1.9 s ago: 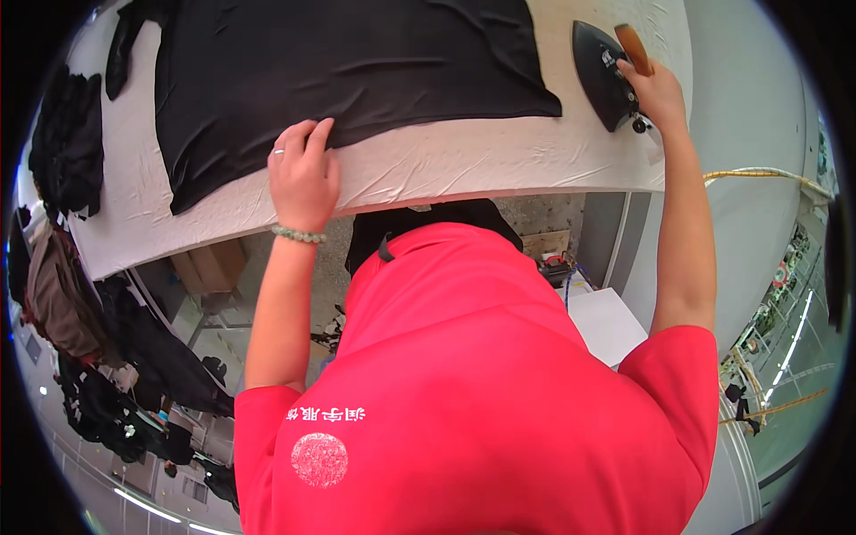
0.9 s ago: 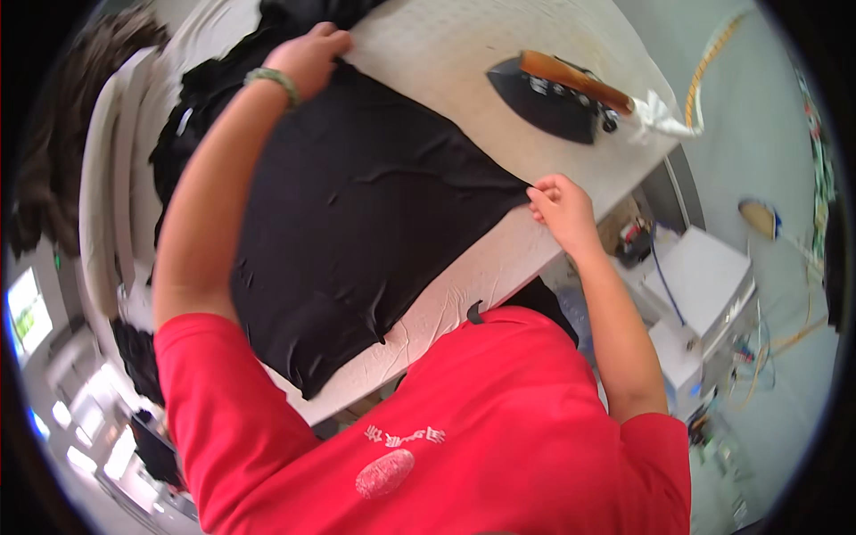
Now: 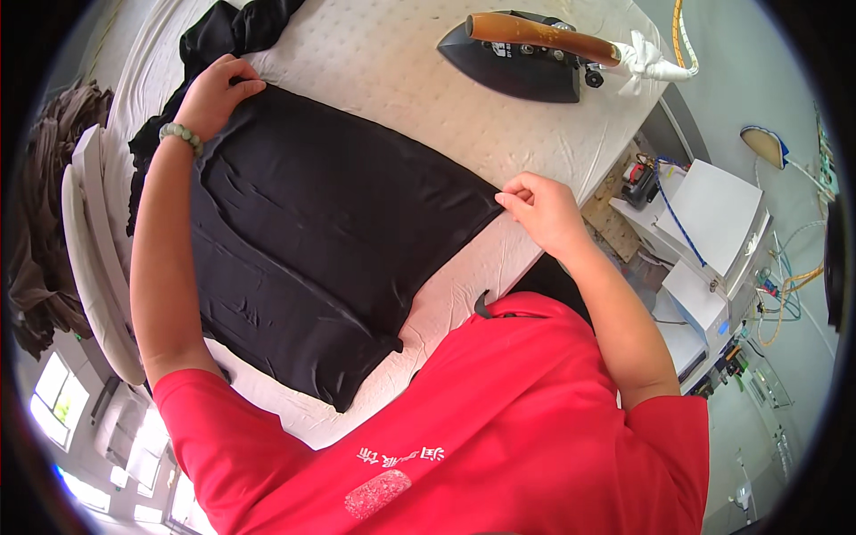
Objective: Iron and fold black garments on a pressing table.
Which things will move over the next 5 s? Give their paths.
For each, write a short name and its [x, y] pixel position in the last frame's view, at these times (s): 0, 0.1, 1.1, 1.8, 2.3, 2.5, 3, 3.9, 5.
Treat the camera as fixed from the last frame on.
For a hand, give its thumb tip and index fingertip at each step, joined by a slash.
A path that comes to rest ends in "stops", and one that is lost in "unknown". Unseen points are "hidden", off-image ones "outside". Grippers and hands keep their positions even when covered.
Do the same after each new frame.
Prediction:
steam iron with wooden handle: [524, 55] [524, 55] [524, 55] [514, 144] [500, 154] [493, 154] [471, 143] [355, 47] [365, 116]
black long-sleeved shirt: [310, 221] [312, 219] [300, 238] [312, 271] [295, 262] [312, 245] [299, 224] [256, 230] [312, 295]
left hand: [259, 84]/[252, 83] [260, 81]/[252, 81] [483, 173]/[416, 138] [504, 180]/[430, 135] [490, 184]/[436, 138] [314, 106]/[320, 79] [259, 59]/[251, 57] [288, 109]/[253, 88] [513, 223]/[498, 196]
right hand: [505, 196]/[513, 195] [504, 197]/[512, 197] [511, 184]/[517, 182] [517, 127]/[500, 90] [506, 156]/[511, 119] [496, 165]/[503, 113] [480, 164]/[493, 113] [335, 28]/[382, 16] [355, 120]/[366, 82]

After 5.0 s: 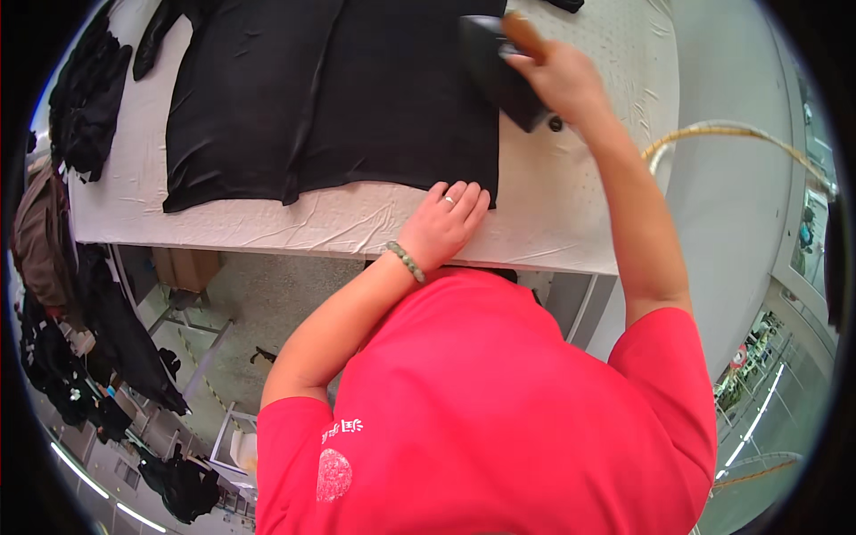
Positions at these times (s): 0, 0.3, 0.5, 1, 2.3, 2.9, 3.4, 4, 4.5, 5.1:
steam iron with wooden handle: [511, 70] [594, 149] [593, 155] [419, 97] [450, 68] [604, 125] stops
black long-sleeved shirt: [328, 80] [331, 71] [320, 74] [310, 79] [324, 75] [325, 71] [331, 58] [272, 57] [269, 14] [271, 93]
left hand: [471, 224]/[487, 198] [428, 147]/[425, 135] [373, 146]/[368, 140] [341, 134]/[330, 125] [347, 126]/[345, 134] [443, 204]/[440, 194] [181, 198]/[175, 199] [203, 200]/[209, 197] outside [203, 30]/[203, 31]
right hand: [506, 64]/[528, 65] [601, 139]/[612, 143] [598, 150]/[608, 156] [434, 86]/[442, 56] [470, 61]/[469, 34] [610, 119]/[626, 110] [530, 178]/[536, 193] [211, 221]/[209, 230] [255, 204]/[258, 204] [244, 223]/[238, 234]

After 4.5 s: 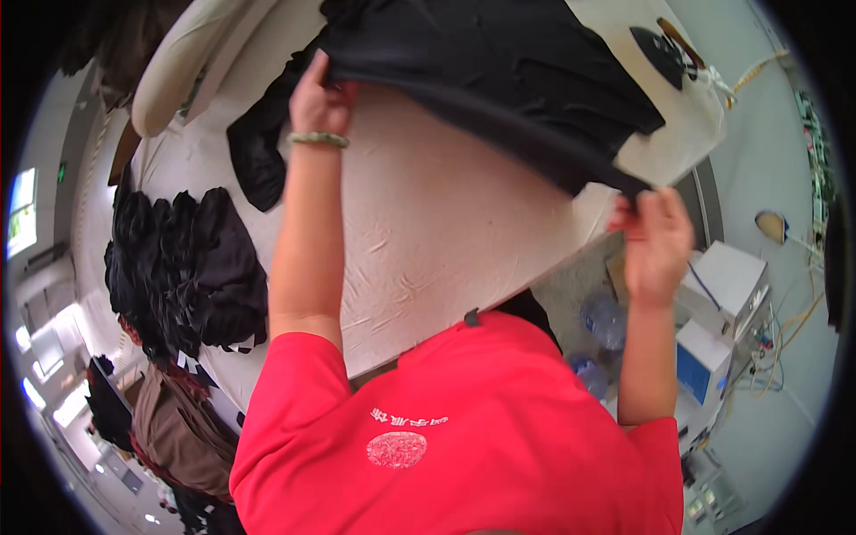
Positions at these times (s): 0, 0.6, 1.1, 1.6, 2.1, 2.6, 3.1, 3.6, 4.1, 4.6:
black long-sleeved shirt: [481, 60] [460, 146] [465, 141] [466, 153] [466, 153] [461, 157] [468, 151] [469, 151] [477, 140] [458, 123]
left hand: [323, 61]/[335, 61] [329, 124]/[325, 127] [326, 127]/[316, 134] [388, 70]/[383, 62] [378, 46]/[370, 45] [349, 125]/[346, 123] [338, 127]/[341, 131] [337, 129]/[332, 134] [389, 161]/[355, 132] [411, 178]/[343, 128]
right hand: [609, 199]/[601, 202] [510, 265]/[507, 279] [497, 276]/[494, 292] [564, 170]/[568, 174] [596, 164]/[593, 166] [520, 259]/[517, 265] [510, 270]/[508, 273] [498, 273]/[497, 283] [485, 203]/[480, 174] [421, 129]/[396, 108]

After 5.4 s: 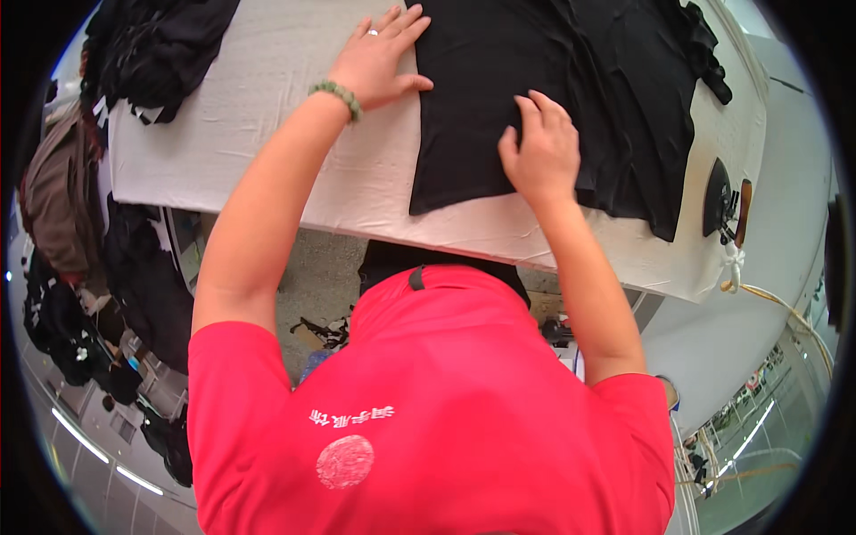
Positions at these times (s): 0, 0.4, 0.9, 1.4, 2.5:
left hand: [420, 75]/[428, 20] [429, 174]/[404, 166] [431, 208]/[417, 208] [417, 204]/[408, 206] [427, 155]/[429, 100]
right hand: [508, 132]/[506, 106] [470, 110]/[453, 86] [418, 91]/[420, 43] [458, 118]/[456, 79] [614, 181]/[623, 159]

